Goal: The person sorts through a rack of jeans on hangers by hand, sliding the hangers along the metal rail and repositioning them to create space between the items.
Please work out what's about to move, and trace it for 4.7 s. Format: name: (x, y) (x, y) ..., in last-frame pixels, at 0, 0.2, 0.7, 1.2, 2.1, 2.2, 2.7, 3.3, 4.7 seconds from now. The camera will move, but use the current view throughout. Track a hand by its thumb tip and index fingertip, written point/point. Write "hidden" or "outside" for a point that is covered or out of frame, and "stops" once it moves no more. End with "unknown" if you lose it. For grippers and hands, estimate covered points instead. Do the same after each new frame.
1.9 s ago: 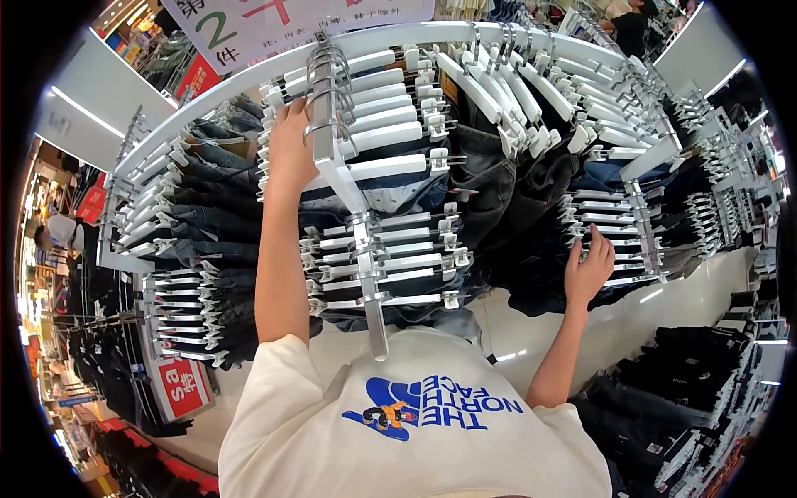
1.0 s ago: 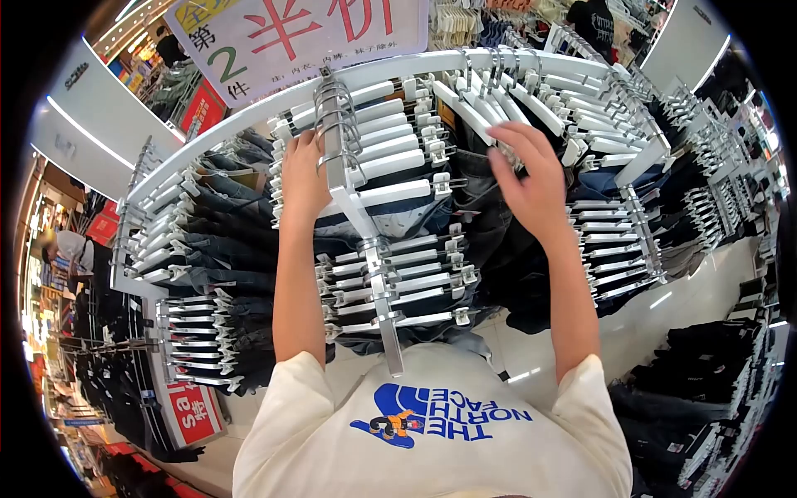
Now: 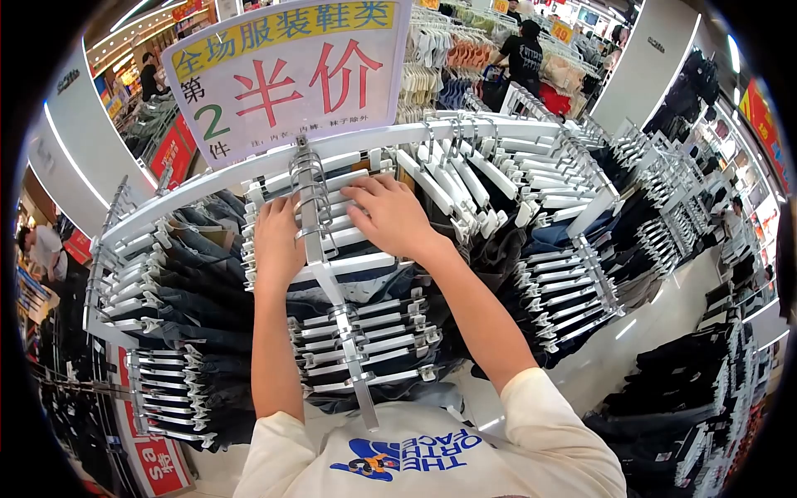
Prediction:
denim jeans on white clip hanger: (326, 227) (326, 227) (305, 230) (312, 244) (319, 236) (320, 236) (318, 231) (319, 227) (325, 217)
light-lined blue jeans on white clip hanger: (336, 268) (336, 268) (336, 268) (336, 268) (336, 268) (336, 268) (336, 268) (336, 268) (326, 250)
left hand: (308, 220)/(302, 205) (305, 220)/(302, 204) (310, 219)/(307, 208) (310, 218)/(310, 202) (313, 217)/(310, 209) (314, 220)/(311, 210) (317, 229)/(311, 224) (323, 239)/(318, 220) (301, 249)/(296, 228)
right hand: (352, 210)/(348, 192) (353, 213)/(348, 194) (357, 214)/(351, 196) (360, 216)/(352, 205) (363, 217)/(355, 206) (365, 217)/(357, 207) (372, 216)/(364, 216) (367, 217)/(362, 215) (352, 249)/(355, 243)

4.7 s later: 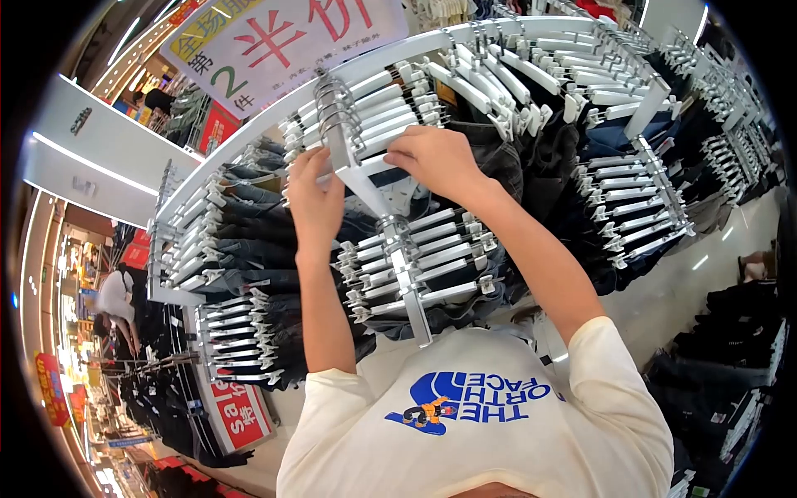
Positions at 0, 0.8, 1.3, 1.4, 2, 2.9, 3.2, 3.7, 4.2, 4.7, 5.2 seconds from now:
left hand: (339, 170)/(331, 151) (361, 209)/(343, 177) (367, 227)/(358, 184) (368, 227)/(358, 184) (371, 226)/(357, 185) (370, 212)/(355, 187) (385, 214)/(361, 187) (374, 209)/(346, 187) (473, 331)/(474, 308) (627, 187)/(624, 175) (630, 191)/(623, 174)
right hand: (390, 160)/(393, 155) (440, 225)/(433, 202) (444, 237)/(439, 216) (444, 238)/(438, 216) (444, 237)/(442, 220) (445, 236)/(446, 223) (446, 238)/(447, 226) (449, 239)/(448, 226) (615, 308)/(613, 301) (627, 342)/(625, 330) (651, 353)/(651, 343)

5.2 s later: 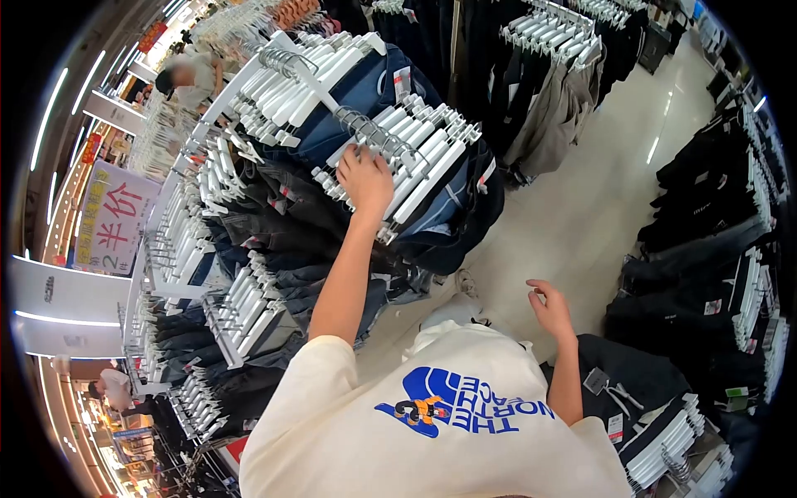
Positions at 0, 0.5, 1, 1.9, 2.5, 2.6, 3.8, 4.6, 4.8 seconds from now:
dark jeans on white clip hanger: hidden hidden hidden (375, 153) (369, 155) (368, 160) (363, 137) (367, 127) (369, 128)
left hand: (378, 157)/(365, 146) (377, 157)/(359, 143) (365, 152)/(357, 140) (372, 168)/(352, 142) (370, 171)/(359, 155) (371, 177)/(361, 161) (366, 174)/(350, 149) (375, 175)/(360, 155) (388, 169)/(369, 154)
right hand: (531, 294)/(528, 282) (516, 183)/(510, 172) (395, 112)/(387, 107) (385, 131)/(375, 127) (379, 128)/(379, 130) (377, 127)/(378, 128) (389, 130)/(387, 123) (398, 132)/(400, 129) (397, 133)/(398, 130)

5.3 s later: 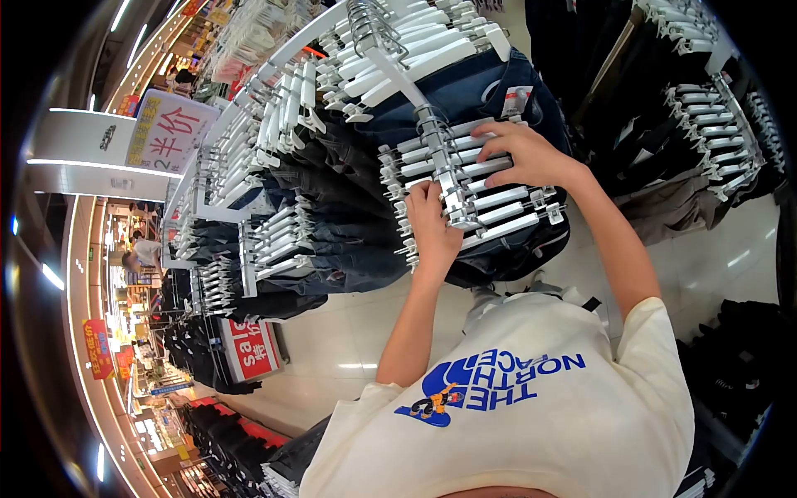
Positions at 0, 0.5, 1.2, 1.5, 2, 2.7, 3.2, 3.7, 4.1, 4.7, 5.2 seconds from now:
left hand: (447, 220)/(444, 184) (460, 203)/(442, 183) (458, 197)/(439, 181) (452, 215)/(442, 178) (455, 206)/(441, 177) (455, 198)/(430, 171) (385, 135)/(376, 118) (359, 55)/(357, 45) (361, 63)/(364, 44) stops
right hand: (492, 183)/(487, 162) (487, 175)/(485, 156) (496, 193)/(492, 174) (490, 185)/(487, 164) (490, 188)/(489, 173) (490, 189)/(488, 170) (492, 191)/(488, 168) (478, 114)/(467, 104) (430, 35)/(427, 20) (426, 44)/(430, 21) (426, 39)/(430, 17)

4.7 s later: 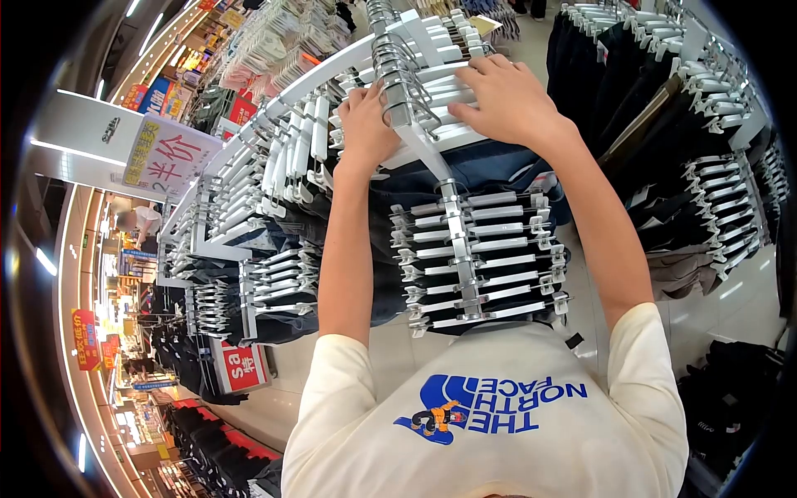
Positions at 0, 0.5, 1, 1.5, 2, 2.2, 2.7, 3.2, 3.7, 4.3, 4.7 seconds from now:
left hand: (386, 119)/(390, 95) (387, 114)/(388, 96) (391, 117)/(391, 91) (392, 118)/(391, 93) (394, 118)/(393, 95) (393, 113)/(390, 91) (395, 111)/(391, 96) (391, 109)/(390, 93) (396, 110)/(395, 105) (393, 114)/(393, 103) (403, 120)/(402, 107)
right hand: (457, 105)/(463, 75) (458, 101)/(463, 72) (456, 101)/(466, 76) (456, 100)/(469, 75) (455, 103)/(470, 84) (456, 101)/(469, 83) (458, 103)/(466, 82) (457, 100)/(467, 88) (457, 102)/(465, 93) (459, 102)/(464, 95) (460, 101)/(465, 102)

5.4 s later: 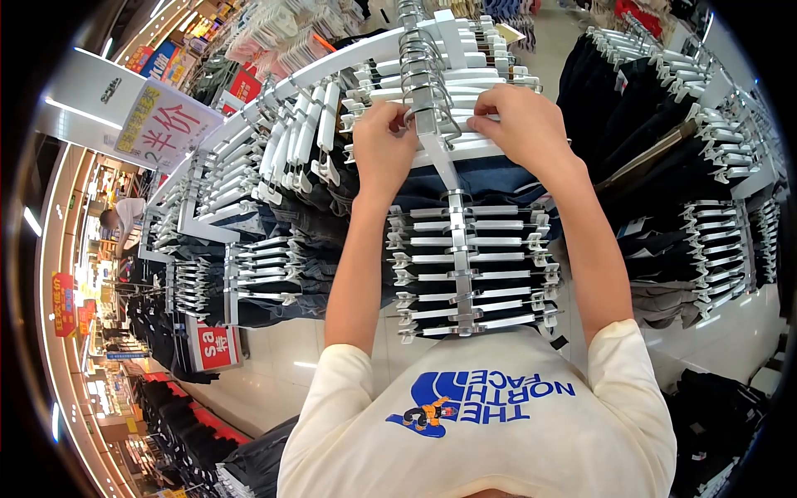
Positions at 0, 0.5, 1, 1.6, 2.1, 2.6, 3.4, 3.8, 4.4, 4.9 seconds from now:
left hand: (415, 121)/(407, 116) (425, 138)/(414, 134) (421, 139)/(413, 137) (435, 161)/(428, 148) (428, 148)/(421, 138) (422, 182)/(425, 149) (442, 228)/(443, 202) (441, 231)/(434, 202) (444, 231)/(444, 221) (443, 232)/(443, 224)
right hand: (474, 119)/(485, 115) (478, 116)/(492, 113) (487, 130)/(494, 123) (481, 131)/(496, 118) (483, 116)/(488, 117) (486, 117)/(489, 113) (482, 123)/(492, 126) (479, 126)/(495, 129) (533, 190)/(527, 181) (499, 228)/(497, 220)

